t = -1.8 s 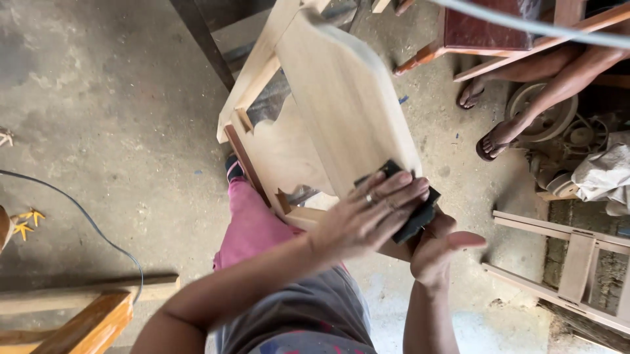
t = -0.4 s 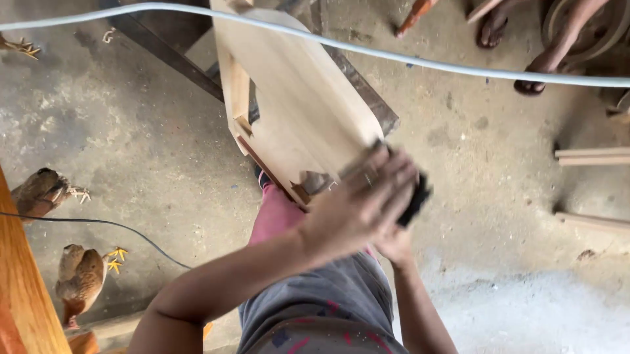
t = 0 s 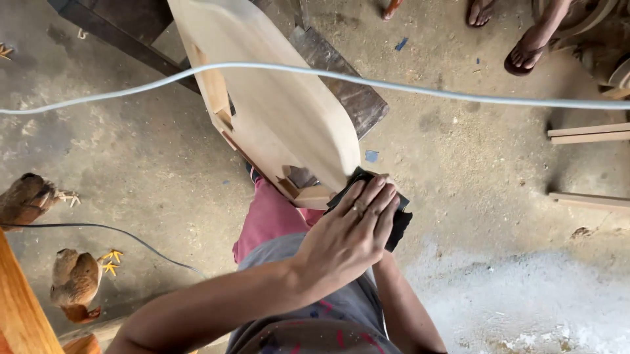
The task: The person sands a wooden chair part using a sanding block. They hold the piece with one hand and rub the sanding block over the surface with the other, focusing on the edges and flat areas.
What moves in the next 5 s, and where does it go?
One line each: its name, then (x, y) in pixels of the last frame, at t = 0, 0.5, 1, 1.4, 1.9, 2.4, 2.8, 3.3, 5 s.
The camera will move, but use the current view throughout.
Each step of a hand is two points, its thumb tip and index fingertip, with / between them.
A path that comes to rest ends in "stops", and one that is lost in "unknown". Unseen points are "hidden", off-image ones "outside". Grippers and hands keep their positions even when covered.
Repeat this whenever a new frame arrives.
unfinished wooden chair back: (276, 118) (273, 113) (276, 112) (270, 108) (265, 110) (280, 108) (284, 113) (268, 128) (251, 144)
black sanding block: (376, 206) (391, 177) (373, 202) (382, 183) (381, 174) (350, 179) (349, 198) (351, 209) (390, 207)
left hand: (388, 210)/(399, 184) (392, 190)/(403, 171) (382, 216)/(392, 182) (378, 188)/(392, 172) (377, 174)/(394, 169) (359, 194)/(387, 192) (362, 215)/(379, 214) (342, 192)/(340, 168) (327, 21)/(329, 45)
right hand: (444, 209)/(427, 166) (425, 210)/(414, 177) (418, 219)/(412, 188) (408, 223)/(403, 193) (393, 233)/(391, 205) (369, 211)/(373, 186) (361, 212)/(366, 189) (446, 227)/(446, 216) (372, 199)/(394, 191)

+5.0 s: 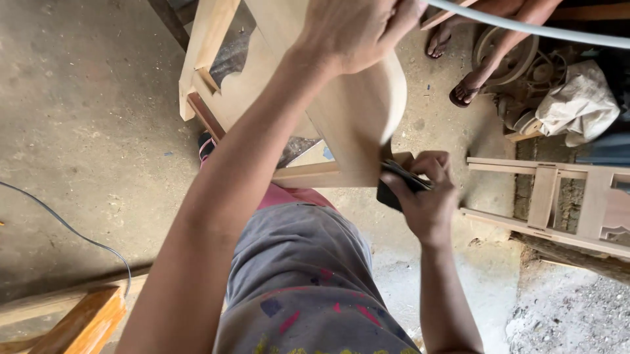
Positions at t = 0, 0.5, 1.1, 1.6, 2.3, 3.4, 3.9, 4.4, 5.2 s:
unfinished wooden chair back: (285, 98) (275, 92) (274, 85) (273, 80) (277, 78) (277, 88) (282, 81) (272, 85) (278, 69)
black sanding block: (400, 187) (409, 200) (411, 194) (432, 204) (408, 187) hidden hidden (408, 177) (404, 180)
left hand: outside/(400, 20) (420, 14)/(393, 33) (417, 16)/(395, 33) (415, 16)/(399, 32) (420, 22)/(399, 35) (414, 31)/(397, 38) (425, 21)/(407, 32) (420, 32)/(418, 31) (410, 18)/(388, 32)
right hand: (384, 178)/(407, 173) (401, 186)/(411, 191) (399, 178)/(407, 178) (422, 190)/(433, 185) (401, 172)/(411, 178) unknown

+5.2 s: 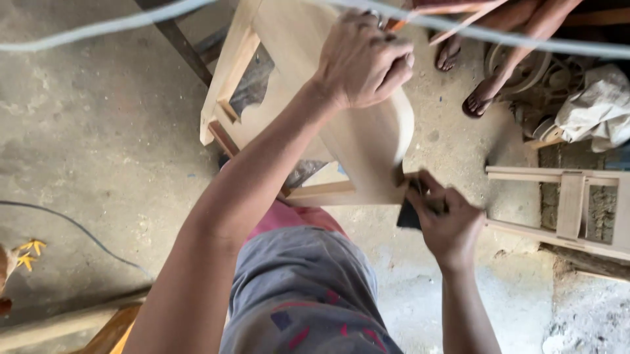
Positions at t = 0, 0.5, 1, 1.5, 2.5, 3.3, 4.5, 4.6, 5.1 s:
unfinished wooden chair back: (295, 113) (310, 115) (378, 115) (378, 115) (355, 124) (297, 101) (315, 91) (319, 99) (334, 93)
black sanding block: (418, 206) (454, 203) (438, 178) (370, 154) (366, 173) (388, 154) (396, 118) (346, 28) (380, 58)
left hand: (414, 60)/(395, 72) (410, 52)/(395, 67) (441, 196)/(447, 194) (383, 158)/(374, 152) (381, 200)/(381, 178) (402, 163)/(405, 130) (415, 155)/(433, 126) (370, 57)/(382, 35) (400, 80)/(405, 74)
right hand: (412, 195)/(422, 203) (443, 181)/(454, 185) (454, 157)/(445, 147) (472, 128)/(476, 113) (421, 156)/(414, 163) (444, 152)/(399, 165) (439, 153)/(400, 179) (459, 154)/(410, 160) (486, 172)/(442, 157)

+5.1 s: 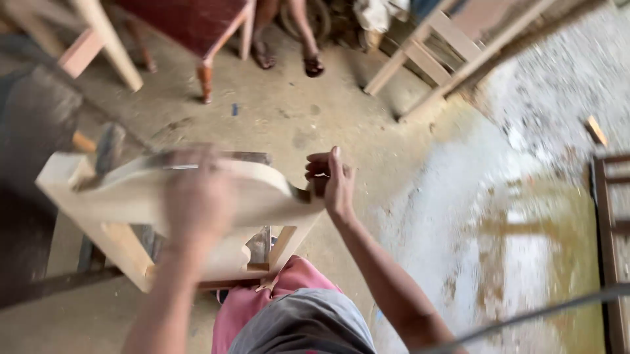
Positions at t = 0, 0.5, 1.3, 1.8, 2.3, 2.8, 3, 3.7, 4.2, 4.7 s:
unfinished wooden chair back: (192, 221) (198, 227) (191, 229) (201, 222) (208, 220) (208, 222) (209, 224) (211, 221) (204, 224) (136, 242)
black sanding block: (195, 167) (172, 171) (237, 204) (117, 214) (146, 219) (100, 205) (161, 202) (131, 196) (39, 260) (134, 211)
left hand: (222, 164)/(222, 156) (214, 190)/(204, 166) (261, 209)/(254, 193) (162, 205)/(125, 204) (161, 210)/(119, 209) (145, 199)/(98, 196) (191, 197)/(154, 192) (141, 191)/(116, 174) (79, 247)/(51, 233) (160, 207)/(127, 208)
right hand: (333, 147)/(306, 161) (340, 154)/(313, 165) (327, 152)/(308, 169) (320, 149)/(312, 167) (320, 146)/(317, 164) (321, 150)/(318, 168) (323, 149)/(319, 167) (322, 153)/(320, 168) (310, 157)/(314, 164) (210, 166)/(259, 185)

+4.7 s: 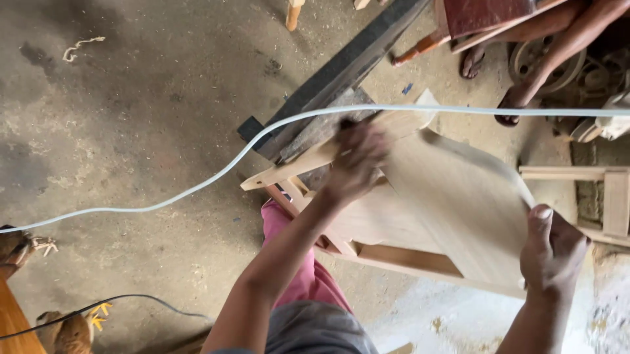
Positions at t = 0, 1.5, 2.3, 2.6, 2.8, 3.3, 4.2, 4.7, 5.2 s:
unfinished wooden chair back: (404, 202) (434, 215) (448, 222) (449, 227) (451, 220) (463, 219) (468, 228) (483, 233) (452, 218)
black sanding block: (359, 140) (393, 122) (408, 103) (431, 103) (440, 87) (448, 98) (446, 75) (434, 79) (445, 72)
left hand: (375, 151)/(365, 136) (405, 144)/(421, 112) (428, 124)/(440, 93) (432, 115)/(455, 85) (446, 99)/(450, 84) (448, 116)/(457, 93) (461, 85)/(448, 72) (414, 103)/(448, 88) (482, 65)/(445, 78)
right hand: (544, 210)/(540, 250) (527, 206)/(533, 244) (521, 194)/(532, 240) (513, 192)/(522, 235) (508, 189)/(515, 232) (501, 186)/(513, 226) (503, 177)/(505, 200) (514, 183)/(512, 208) (501, 189)/(503, 201)

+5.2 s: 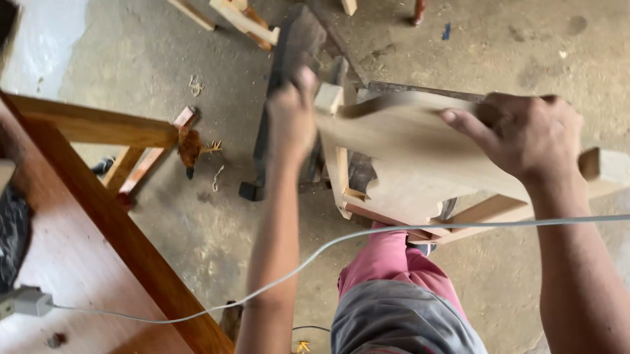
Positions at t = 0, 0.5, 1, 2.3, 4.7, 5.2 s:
unfinished wooden chair back: (428, 167) (426, 166) (425, 169) (417, 171) hidden (423, 107)
black sanding block: (300, 90) (312, 109) (320, 83) (333, 176) (386, 220) (386, 181)
left hand: (311, 73)/(315, 87) (322, 103)/(329, 124) (331, 75)/(335, 89) (342, 176)/(348, 171) (388, 219)/(381, 224) (389, 180)/(383, 191)
right hand: (445, 118)/(482, 120) (458, 121)/(507, 134) (466, 112)/(526, 132) (521, 85)/(537, 101) unknown

